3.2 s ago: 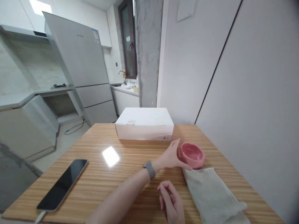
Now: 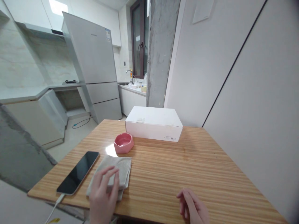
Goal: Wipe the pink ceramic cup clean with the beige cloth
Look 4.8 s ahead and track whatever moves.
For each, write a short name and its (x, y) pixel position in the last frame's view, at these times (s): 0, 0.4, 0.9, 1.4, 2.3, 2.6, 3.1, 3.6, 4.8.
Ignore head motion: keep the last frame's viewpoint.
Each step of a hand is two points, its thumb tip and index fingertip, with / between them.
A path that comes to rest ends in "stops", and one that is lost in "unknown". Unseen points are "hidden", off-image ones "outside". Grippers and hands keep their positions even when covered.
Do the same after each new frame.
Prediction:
left hand: (118, 174)/(119, 170) (154, 177)/(156, 186) (156, 181)/(156, 191) (156, 181)/(157, 191) (156, 181)/(156, 191) (156, 181)/(156, 191) (156, 181)/(156, 191) (156, 181)/(156, 191) (128, 145)/(124, 132)
right hand: (180, 189)/(174, 198) (166, 182)/(167, 195) (165, 185)/(165, 197) (164, 185)/(165, 198) (164, 185)/(165, 198) (164, 185)/(165, 198) (164, 186)/(165, 198) (164, 186)/(164, 198) (164, 186)/(165, 200)

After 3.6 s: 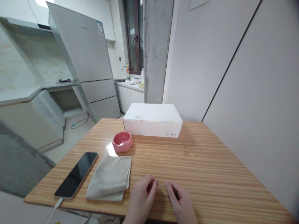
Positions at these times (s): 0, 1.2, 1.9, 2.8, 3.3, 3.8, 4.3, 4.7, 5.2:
pink ceramic cup: (122, 141) (124, 141) (150, 141) (153, 142) stops
beige cloth: (111, 177) (111, 177) (111, 177) (111, 177) (111, 177) (114, 176) (173, 188) (174, 186) hidden
left hand: (157, 180)/(158, 190) (127, 144)/(122, 130) (154, 145)/(151, 131) unknown
right hand: (166, 184)/(166, 196) (166, 184)/(167, 198) (161, 187)/(161, 199) (161, 187)/(163, 200) (162, 187)/(164, 201) (162, 186)/(165, 201) (183, 175)/(175, 180) (182, 174)/(174, 178) unknown

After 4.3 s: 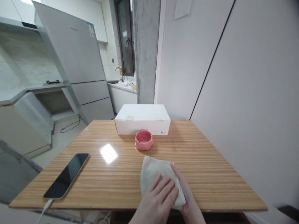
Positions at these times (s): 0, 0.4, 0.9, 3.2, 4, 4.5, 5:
pink ceramic cup: (144, 139) (144, 139) (144, 139) hidden (137, 162) (145, 148) (139, 157)
beige cloth: (160, 179) (161, 177) hidden (148, 149) (146, 160) (152, 145) (147, 155)
left hand: (172, 201)/(180, 188) (155, 158)/(154, 140) (148, 146)/(143, 133) unknown

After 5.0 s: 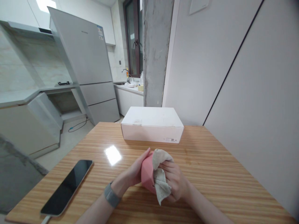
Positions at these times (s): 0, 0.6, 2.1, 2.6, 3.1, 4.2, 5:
pink ceramic cup: (149, 173) (158, 163) (149, 169) (148, 166) (148, 169) hidden (149, 172)
beige cloth: (161, 174) (169, 162) (161, 167) (159, 170) (159, 169) (158, 168) (160, 176)
right hand: (161, 190)/(154, 183) (166, 177)/(164, 177) (159, 183)/(155, 177) (158, 185)/(152, 176) (156, 183)/(153, 178) (155, 182)/(153, 177) (160, 188)/(156, 183)

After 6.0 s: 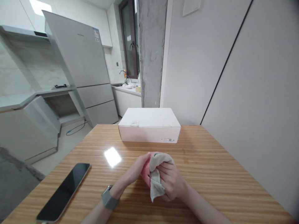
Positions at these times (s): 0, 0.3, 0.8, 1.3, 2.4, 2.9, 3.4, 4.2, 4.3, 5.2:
pink ceramic cup: (147, 172) (151, 162) (146, 170) (148, 165) (154, 160) (148, 163) (150, 159) (156, 169) stops
beige cloth: (157, 174) (160, 167) (156, 174) (158, 167) (166, 160) (156, 168) (160, 165) (167, 160) (168, 160) (166, 157)
left hand: (152, 151)/(161, 156) (154, 154)/(159, 153) (147, 148)/(157, 158) (148, 153)/(155, 159) (150, 155)/(156, 153) (150, 151)/(155, 154) (141, 145)/(151, 145) (149, 155)/(158, 159) (149, 155)/(159, 159) (148, 151)/(158, 159)
right hand: (157, 187)/(150, 180) (158, 179)/(154, 175) (156, 189)/(151, 183) (156, 179)/(153, 177) (161, 171)/(157, 170) (154, 181)/(148, 173) unknown

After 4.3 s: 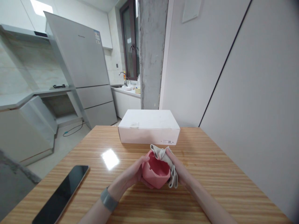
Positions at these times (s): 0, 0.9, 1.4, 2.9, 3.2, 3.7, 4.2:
pink ceramic cup: (156, 170) (156, 171) (155, 159) (157, 172) (156, 159) (156, 170) (154, 157)
beige cloth: (167, 162) (166, 159) (165, 154) (163, 157) (166, 152) (163, 156) (164, 153)
left hand: (149, 157)/(158, 161) (148, 152)/(158, 160) (153, 157)/(154, 149) (150, 154)/(155, 162) (151, 154)/(155, 155) (148, 153)/(155, 158) (152, 155)/(154, 149)
right hand: (166, 148)/(156, 154) (168, 146)/(158, 152) (167, 147)/(160, 147) (164, 149)/(157, 153) (168, 148)/(162, 145) (166, 148)/(158, 152) (168, 150)/(162, 145)

